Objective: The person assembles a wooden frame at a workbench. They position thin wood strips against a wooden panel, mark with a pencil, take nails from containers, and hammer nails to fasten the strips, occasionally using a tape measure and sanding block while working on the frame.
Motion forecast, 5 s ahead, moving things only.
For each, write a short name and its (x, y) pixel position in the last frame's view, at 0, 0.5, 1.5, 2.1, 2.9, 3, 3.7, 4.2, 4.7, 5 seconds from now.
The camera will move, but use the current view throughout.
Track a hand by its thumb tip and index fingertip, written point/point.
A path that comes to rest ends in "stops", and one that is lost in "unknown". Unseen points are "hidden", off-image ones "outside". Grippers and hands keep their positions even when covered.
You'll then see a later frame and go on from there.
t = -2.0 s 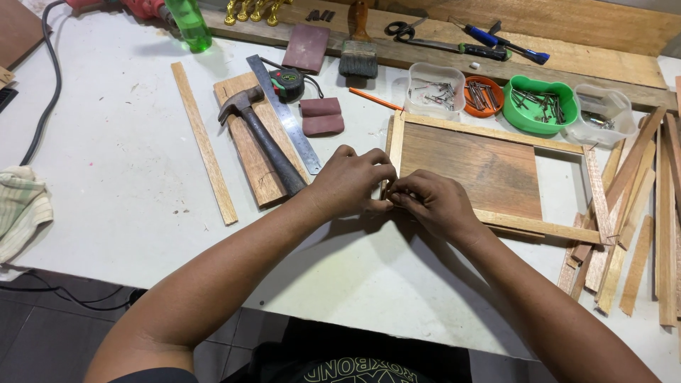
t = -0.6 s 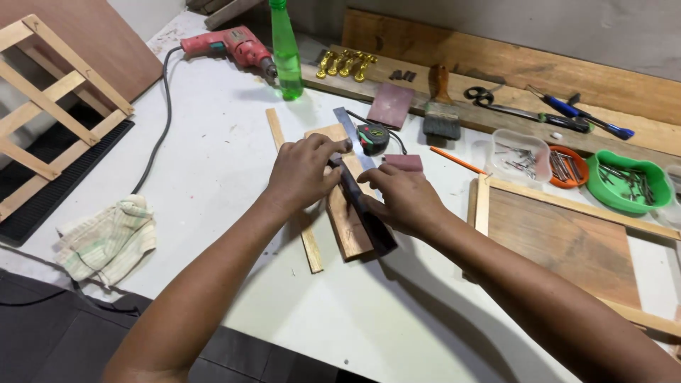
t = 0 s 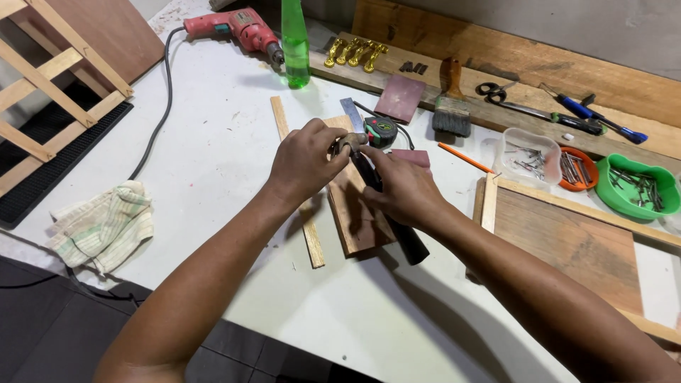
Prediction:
claw hammer: (378, 189) (539, 215) (549, 257) (544, 257) (538, 259) (539, 259) (432, 186) (374, 192) (367, 198) (372, 207)
left hand: (349, 150)/(343, 136) (502, 227)/(503, 185) (485, 267)/(477, 259) (482, 263)/(476, 257) (477, 264)/(472, 256) (479, 263)/(473, 254) (416, 179)/(415, 150) (345, 165)/(351, 145) (342, 161)/(346, 145) (379, 163)/(386, 139)
right hand: (365, 190)/(361, 145) (527, 232)/(527, 203) (538, 274)/(542, 261) (543, 272)/(544, 259) (535, 278)/(539, 263) (534, 277)/(539, 261) (438, 210)/(435, 175) (365, 195)/(359, 159) (360, 193)/(354, 162) (388, 200)/(390, 170)

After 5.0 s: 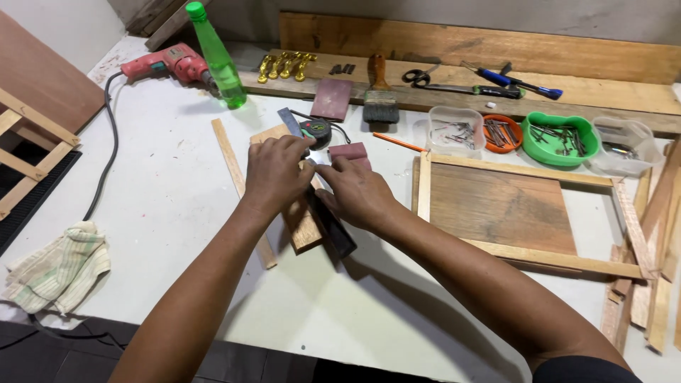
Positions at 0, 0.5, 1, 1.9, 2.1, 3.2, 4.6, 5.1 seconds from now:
claw hammer: (322, 207) (300, 195) (300, 195) (300, 195) (300, 195) (300, 195) (180, 253) (166, 268)
rectangular wooden frame: (530, 215) (530, 215) (530, 215) (493, 216) (479, 215) stops
left hand: (309, 164)/(312, 140) (470, 196)/(467, 184) (515, 211)/(507, 204) (509, 176)/(510, 175) (499, 176)/(501, 174) (337, 210)/(331, 198) (149, 221)/(154, 205) (184, 198)/(185, 187)
right hand: (322, 196)/(319, 168) (501, 203)/(503, 188) (584, 224)/(587, 206) (610, 228)/(611, 208) (599, 228)/(599, 209) (350, 224)/(345, 199) (179, 243)/(164, 221) (215, 225)/(217, 207)

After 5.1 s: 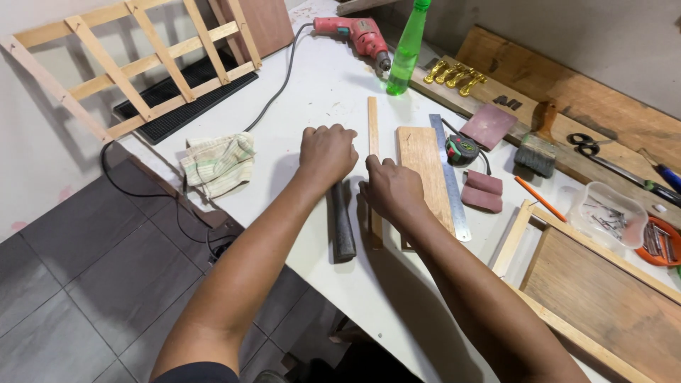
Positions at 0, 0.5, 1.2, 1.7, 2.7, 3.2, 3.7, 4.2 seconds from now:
claw hammer: (339, 200) (347, 185) stops
thin wood strip: (373, 172) (376, 161) (418, 185) (424, 183) (432, 191) (432, 191) (424, 181) (415, 159)
folded maroon sandpaper: (482, 191) (482, 191) (482, 191) (484, 176) (442, 165) (435, 165) (413, 197) (405, 177)
left hand: (350, 149)/(352, 140) (380, 154)/(379, 142) (422, 175)/(421, 164) (443, 174)/(445, 158) (457, 182)/(453, 162) (440, 182)/(466, 161) (417, 204)/(418, 194) (413, 193)/(414, 159)
right hand: (365, 183)/(372, 169) (375, 179)/(392, 159) (423, 200)/(426, 185) (461, 197)/(460, 182) (472, 188)/(476, 178) (447, 196)/(453, 175) (439, 214)/(424, 197) (428, 188)/(417, 173)

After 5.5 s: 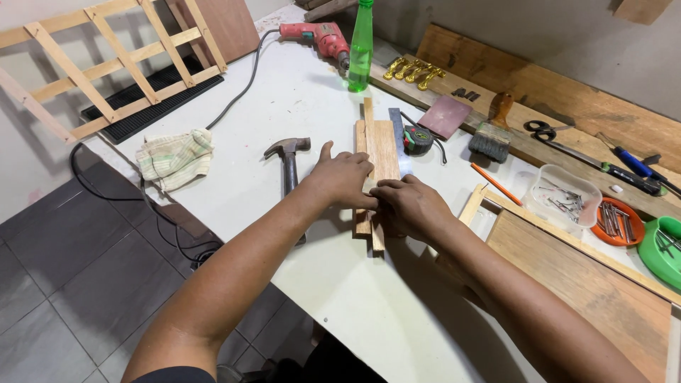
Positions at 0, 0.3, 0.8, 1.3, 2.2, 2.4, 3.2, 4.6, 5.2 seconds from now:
thin wood strip: (373, 176) (372, 167) (380, 167) (385, 164) stops
folded maroon sandpaper: (380, 200) (373, 186) (373, 176) (377, 176) (380, 183) (383, 183) (378, 167) (380, 162) (386, 197)
left hand: (370, 208)/(367, 167) (368, 204)/(368, 160) (372, 202)/(380, 153) (377, 195)/(385, 153) (378, 193)/(381, 160) (382, 201)/(380, 171) (385, 205)/(377, 143) (386, 210)/(377, 141) (380, 202)/(377, 149)
right hand: (384, 213)/(374, 194) (381, 197)/(370, 179) (380, 198)/(379, 178) (386, 189)/(381, 177) (395, 198)/(384, 178) (394, 200)/(386, 179) (392, 176)/(383, 160) (392, 174)/(382, 160) (394, 211)/(384, 191)

